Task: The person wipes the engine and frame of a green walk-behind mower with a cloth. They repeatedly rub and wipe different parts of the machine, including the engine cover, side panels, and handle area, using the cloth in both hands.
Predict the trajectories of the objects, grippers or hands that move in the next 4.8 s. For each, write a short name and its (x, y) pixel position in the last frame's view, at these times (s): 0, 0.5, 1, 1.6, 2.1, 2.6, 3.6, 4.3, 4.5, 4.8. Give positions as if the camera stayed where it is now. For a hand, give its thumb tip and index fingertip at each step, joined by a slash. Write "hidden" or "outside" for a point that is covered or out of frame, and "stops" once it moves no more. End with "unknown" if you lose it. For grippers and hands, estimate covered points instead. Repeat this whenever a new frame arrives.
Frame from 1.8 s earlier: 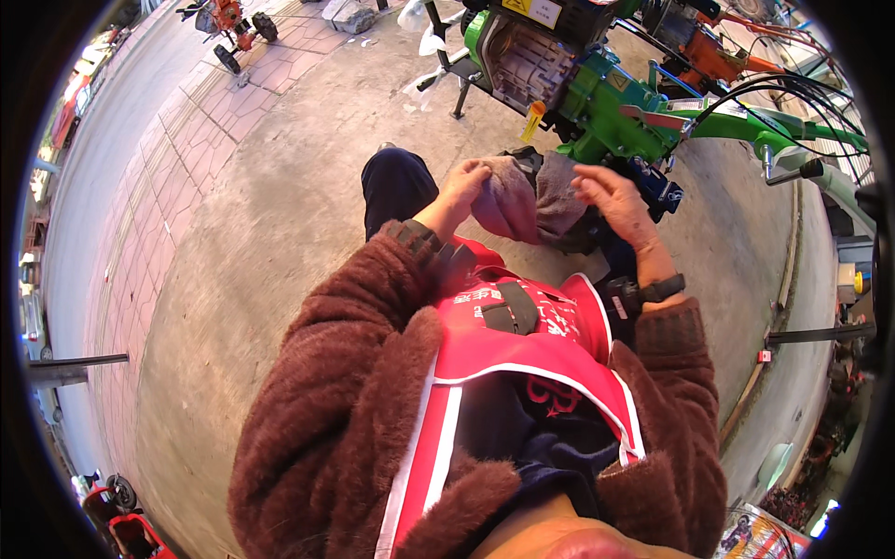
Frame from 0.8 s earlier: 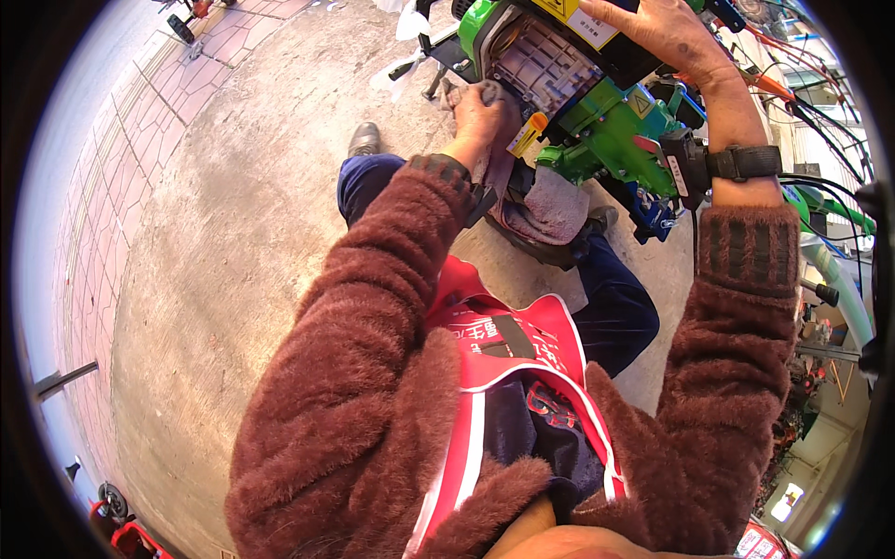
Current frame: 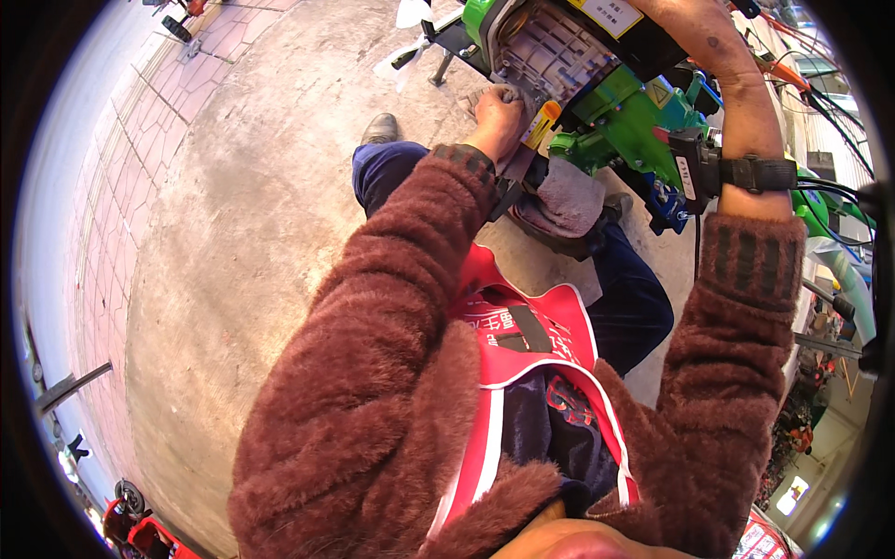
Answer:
pinkish-grey cloth: (552, 193) (516, 176) (508, 165) (508, 156) (513, 155) (495, 152) (472, 81) (450, 42) (440, 39) outside
left hand: (522, 102)/(516, 96) (464, 65)/(455, 56) (472, 75)/(474, 61) (466, 51)/(481, 34) (478, 39)/(489, 26) (468, 49)/(466, 45) outside outside outside outside

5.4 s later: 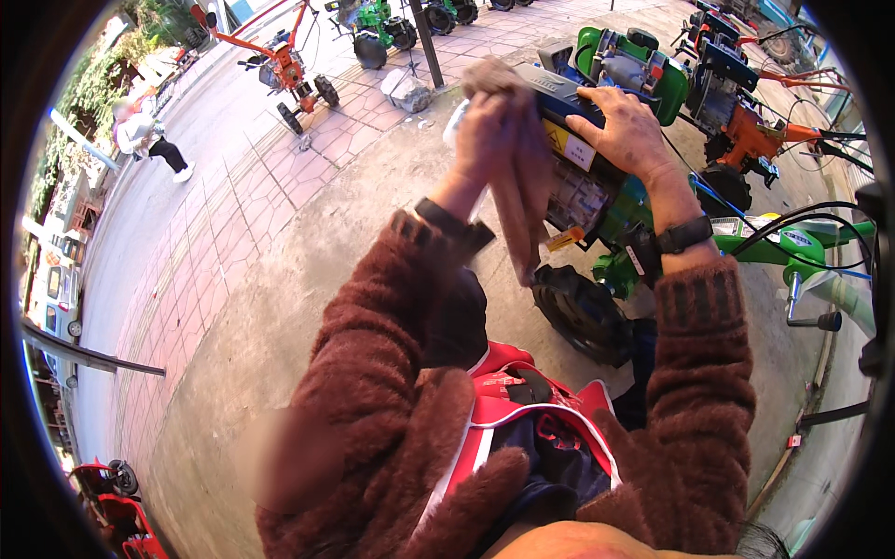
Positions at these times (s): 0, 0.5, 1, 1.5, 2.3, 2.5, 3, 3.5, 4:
pinkish-grey cloth: (520, 168) (443, 178) (551, 172) (549, 186) (661, 181) (634, 167) (560, 223) (572, 170) (556, 157)
left hand: (519, 110)/(516, 106) (446, 105)/(440, 102) (598, 94)/(585, 85) (604, 112)/(607, 96) (666, 95)/(677, 111) (633, 37)/(647, 48) (604, 95)/(601, 86) (568, 113)/(593, 87) (572, 86)/(575, 80)
right hand: (571, 120)/(584, 90) (571, 116)/(584, 89) (595, 100)/(601, 79) (593, 86)/(599, 61) (582, 247)/(593, 221) (580, 280)/(576, 264) (595, 264)/(596, 247) (583, 140)/(583, 117) (573, 136)/(575, 111)

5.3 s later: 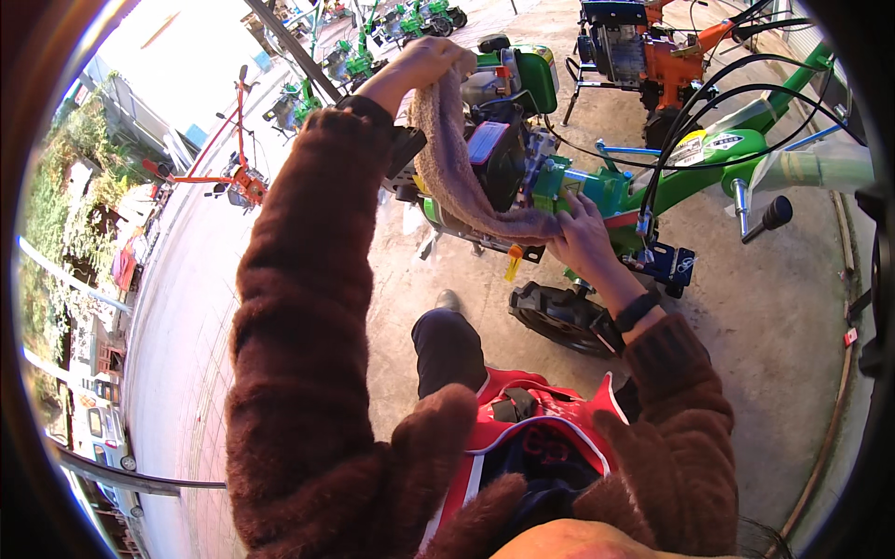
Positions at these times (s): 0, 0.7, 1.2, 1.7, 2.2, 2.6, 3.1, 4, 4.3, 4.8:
pinkish-grey cloth: (450, 175) (448, 204) (544, 220) (659, 334) (725, 255) (720, 292) (709, 269) (712, 272) (705, 272) (707, 277)
left hand: (454, 67)/(461, 54) (473, 103)/(495, 99) (512, 108)/(530, 83) (594, 224)/(595, 192) (512, 121)/(490, 128) (509, 123)/(491, 123) (509, 121)/(498, 110) stops
right hand: (556, 234)/(560, 216) (548, 247)/(551, 232) (574, 300)/(585, 249) (705, 311)/(706, 283) (765, 185)/(758, 158) (771, 245)/(769, 225) (745, 176)/(739, 154) (770, 193)/(753, 174) (772, 213)/(752, 201) (750, 167)/(740, 167)

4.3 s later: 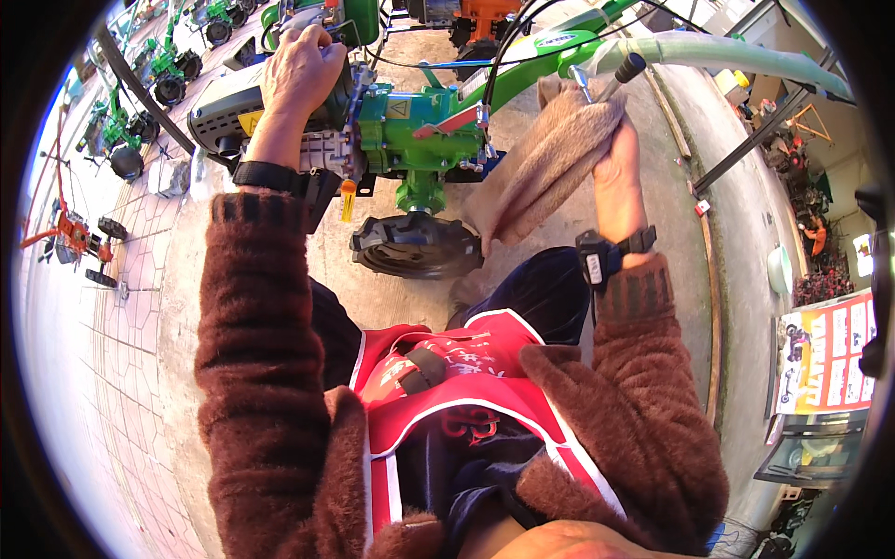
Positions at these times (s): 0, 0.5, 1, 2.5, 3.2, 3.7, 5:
pinkish-grey cloth: (552, 154) (553, 161) (551, 192) (662, 148) (602, 180) (497, 165) (505, 94)
left hand: (337, 46)/(325, 41) (336, 46)/(322, 43) (334, 45)/(322, 40) (324, 19)/(313, 6) (316, 32)/(299, 20) (464, 36)/(463, 32) (536, 38)/(554, 32)
right hand: (611, 93)/(590, 86) (583, 62)/(571, 64) (567, 137)/(556, 130) (665, 55)/(663, 33) (632, 125)/(626, 110) (504, 92)/(506, 81) (494, 125)/(516, 91)

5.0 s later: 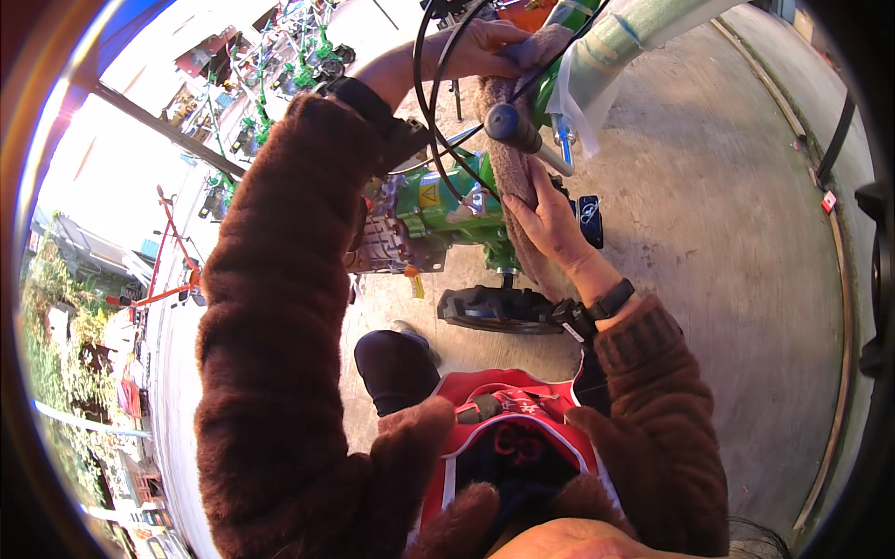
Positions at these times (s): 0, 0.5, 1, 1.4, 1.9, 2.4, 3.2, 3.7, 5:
pinkish-grey cloth: (509, 161) (495, 139) (494, 176) (522, 150) (642, 211) (488, 272) (433, 203) (435, 224) (429, 235)
left hand: (518, 78)/(541, 56) (484, 81)/(499, 67) (434, 117)/(447, 110) (410, 102)/(419, 92) (492, 266)/(485, 245) (519, 293)/(511, 257) (464, 182)/(456, 151) (454, 206)/(473, 193) (436, 210)/(434, 195)
right hand: (509, 201)/(526, 150) (509, 212)/(518, 160) (517, 206)/(523, 158) (565, 190)/(560, 159) (713, 206)/(700, 179) (508, 274)/(493, 243) (531, 228)/(525, 214) stops

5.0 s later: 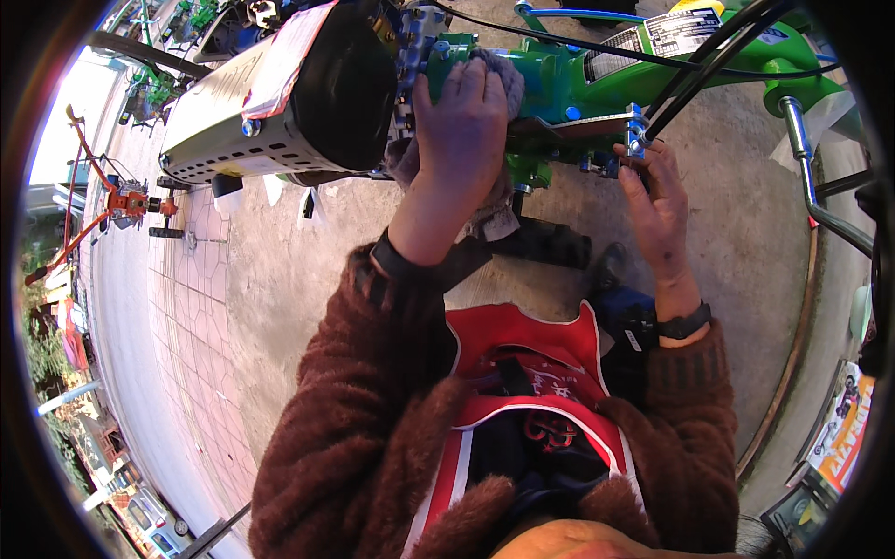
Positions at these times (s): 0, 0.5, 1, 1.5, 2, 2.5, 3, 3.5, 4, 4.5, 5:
pinkish-grey cloth: (468, 140) (486, 145) (460, 138) (477, 154) (471, 149) (447, 138) (450, 143) (450, 137) (444, 126) (451, 127) (488, 162)
left hand: (488, 104)/(490, 81) (481, 48)/(466, 36) (543, 75)/(509, 52) (461, 49)/(446, 40) (451, 38)/(437, 37) (528, 68)/(508, 49) (503, 70)/(522, 36) (510, 48)/(507, 38) (529, 68)/(534, 45) (537, 56)/(548, 33) (527, 108)/(562, 106)

